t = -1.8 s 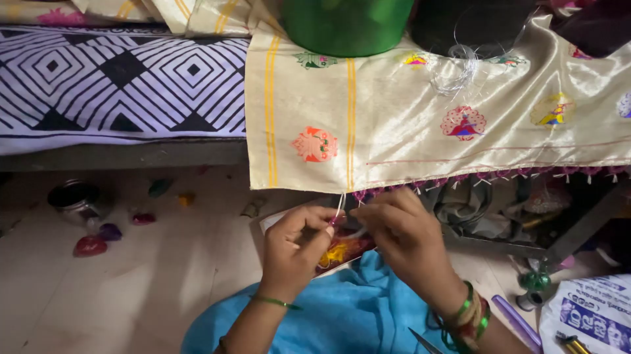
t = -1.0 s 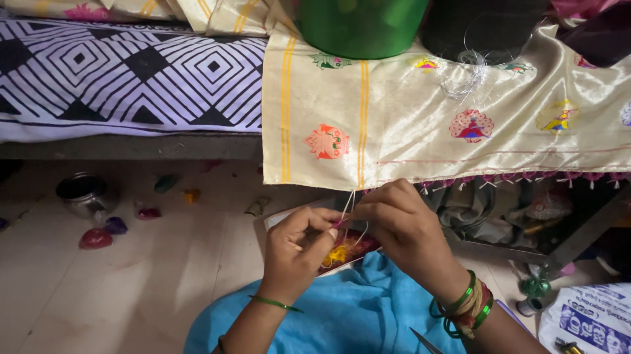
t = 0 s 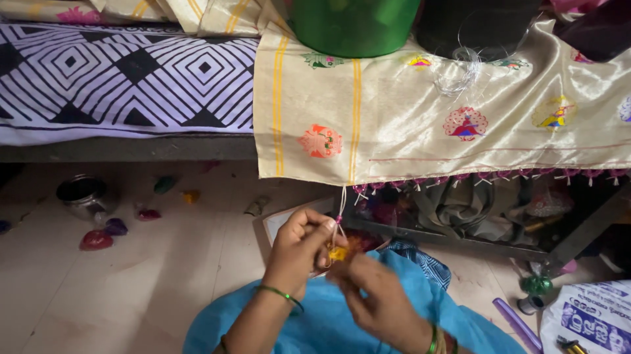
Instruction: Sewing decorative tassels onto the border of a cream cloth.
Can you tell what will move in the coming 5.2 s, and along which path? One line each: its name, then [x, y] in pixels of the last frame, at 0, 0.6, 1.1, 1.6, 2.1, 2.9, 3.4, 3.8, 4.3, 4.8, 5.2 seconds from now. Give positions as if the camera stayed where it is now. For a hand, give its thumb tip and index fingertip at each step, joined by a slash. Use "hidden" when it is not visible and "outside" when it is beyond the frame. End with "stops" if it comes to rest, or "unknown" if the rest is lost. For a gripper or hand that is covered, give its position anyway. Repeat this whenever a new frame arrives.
needle with white thread: [336, 234] [349, 257] [362, 239] [362, 235] [360, 245] [350, 249] [353, 249] [351, 247] [353, 248] [355, 249] [359, 247]
small magenta bead: [338, 219] [349, 204] [350, 187] stops
small magenta bead: hidden hidden hidden hidden [373, 282] [375, 275] [376, 278] [375, 278] [377, 280] [382, 281] [395, 290]
left hand: [330, 222]/[329, 226] [340, 204]/[339, 205] unknown
right hand: [345, 282]/[335, 273] [375, 348]/[373, 347] [454, 307]/[450, 304] [443, 307]/[438, 306] [418, 295]/[407, 287] [399, 299]/[397, 289] [404, 301]/[399, 291] [399, 301]/[398, 292] [401, 302]/[400, 293] [404, 302]/[403, 293] [406, 302]/[403, 295]

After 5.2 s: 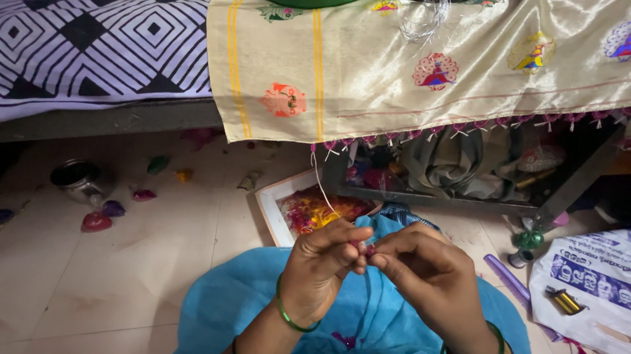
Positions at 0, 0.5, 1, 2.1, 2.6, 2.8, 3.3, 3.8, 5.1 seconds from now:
needle with white thread: [333, 210] [331, 210] [335, 212] [302, 186] [291, 186] [289, 185] [298, 179] [304, 169] [394, 131]
small magenta bead: [370, 251] [369, 252] [367, 253] hidden hidden hidden hidden hidden [317, 148]
left hand: [353, 250]/[365, 233] [348, 244]/[370, 231] [354, 251]/[373, 237] [294, 148]/[297, 153] [296, 153]/[300, 162] [295, 152]/[302, 163] [295, 149]/[303, 153] [288, 142]/[298, 143] [298, 142]/[307, 147]
right hand: [381, 261]/[379, 255] [379, 264]/[377, 257] [378, 265]/[377, 261] [323, 155]/[315, 152] [314, 162]/[305, 151] [315, 161]/[305, 152] [313, 153]/[309, 140] [317, 163]/[325, 160] [603, 36]/[584, 38]

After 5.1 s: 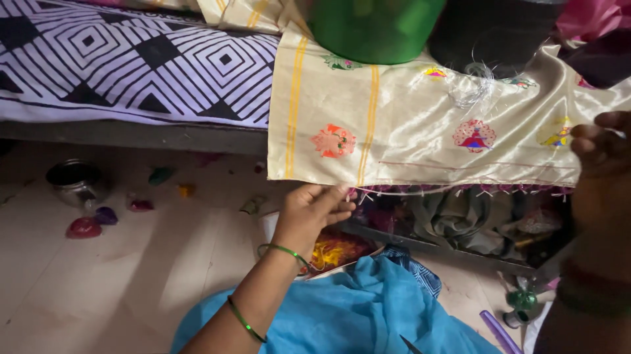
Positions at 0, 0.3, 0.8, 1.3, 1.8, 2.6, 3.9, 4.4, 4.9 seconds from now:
needle with white thread: [434, 191] [428, 192] [399, 210] [370, 221] [376, 219] [371, 223] [373, 221] [374, 224] [358, 231]
small magenta bead: [354, 195] [346, 190] [340, 192] [354, 199] [357, 200] [355, 201] [357, 200] [356, 197] [353, 197]
left hand: [340, 187]/[346, 193] [339, 211]/[343, 212] [340, 199]/[341, 193] [354, 209]/[347, 210] [353, 208]/[348, 207] [352, 206]/[348, 207] [349, 205]/[347, 202] stops
right hand: outside/[615, 136] [596, 122]/[599, 106] [490, 155]/[490, 144] [386, 189]/[367, 182] [395, 189]/[376, 179] [388, 198]/[369, 184] [389, 201]/[368, 185] [381, 198]/[369, 184] [366, 221]/[358, 208]

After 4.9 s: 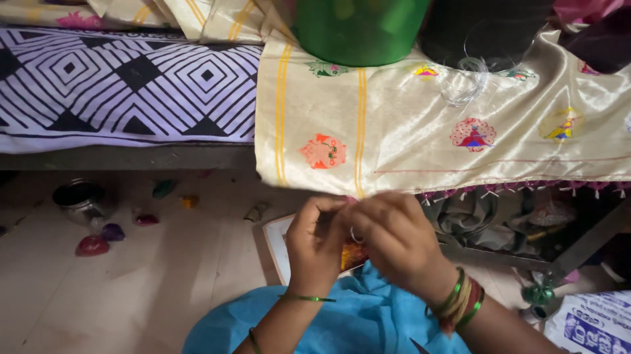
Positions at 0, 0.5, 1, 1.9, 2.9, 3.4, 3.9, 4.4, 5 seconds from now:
needle with white thread: [355, 235] [336, 249] [336, 223] [348, 212] [348, 215] [348, 217] [345, 219] [354, 221] [350, 219]
left hand: [346, 209]/[343, 205] [341, 215]/[336, 217] [331, 213]/[336, 221] [343, 220]/[345, 213] [341, 214]/[330, 215] [346, 223]/[347, 220] [340, 222]/[339, 222] [349, 229]/[349, 226] [341, 224]/[339, 223]
right hand: [362, 224]/[353, 212] [341, 326]/[336, 322] [356, 217]/[352, 215] [369, 218]/[356, 200] [352, 220]/[339, 204] [367, 225]/[356, 213] [365, 226]/[366, 219] [365, 243]/[363, 232] [351, 226]/[349, 206]

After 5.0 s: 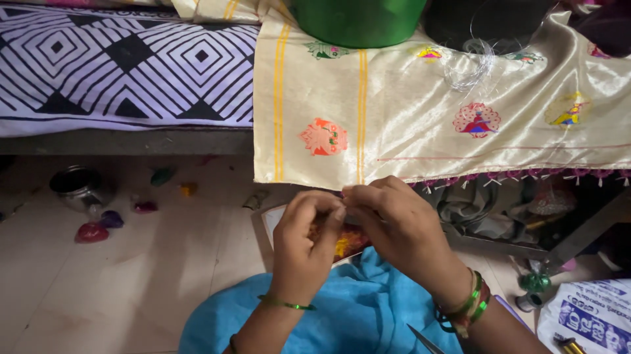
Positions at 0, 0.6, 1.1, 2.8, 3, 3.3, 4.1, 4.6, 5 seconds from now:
metal scissors with black handles: [428, 343] [428, 343] [428, 343] hidden [448, 304] [407, 277] [485, 341] [484, 351] outside
needle with white thread: [351, 205] [347, 203] [347, 208] [317, 231] [314, 239] [317, 226] [321, 244] [338, 271] [350, 291]
left hand: [341, 210]/[339, 208] [340, 205]/[338, 205] [340, 213]/[338, 211] [329, 188]/[330, 185] [327, 190]/[331, 190] [324, 201]/[325, 204] [333, 213]/[333, 213] [414, 346]/[411, 338] [296, 274]/[295, 271]
right hand: [351, 212]/[350, 191] [365, 207]/[360, 197] [362, 216]/[361, 210] unknown

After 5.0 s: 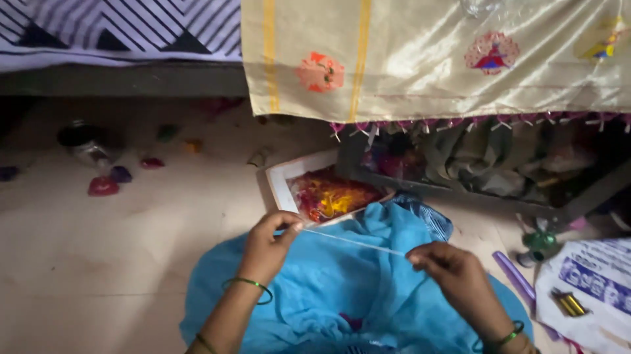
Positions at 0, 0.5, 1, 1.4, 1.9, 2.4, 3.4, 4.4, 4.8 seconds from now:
metal scissors with black handles: [485, 301] [484, 314] [484, 314] [484, 314] [484, 314] [484, 314] [484, 314] [484, 314] hidden
needle with white thread: [353, 242] [394, 243] [393, 247] [390, 247] [384, 242] [374, 256] [375, 254] [387, 248] [389, 187]
small magenta bead: hidden hidden hidden hidden hidden [365, 254] [365, 248] [388, 245] [392, 188]
left hand: [300, 226]/[298, 223] [353, 325]/[362, 320] [341, 310]/[347, 307] [338, 322]/[344, 319] [350, 279]/[358, 270] [354, 246]/[362, 234] [365, 253]/[372, 240] [364, 276]/[370, 263] [338, 210]/[339, 200]
right hand: [419, 261]/[412, 259] [448, 242]/[449, 238] [441, 244]/[442, 236] [430, 247]/[429, 237] [413, 251]/[406, 242] [383, 269]/[380, 252] [382, 267]/[382, 259] [396, 260]/[393, 236] [402, 194]/[393, 183]

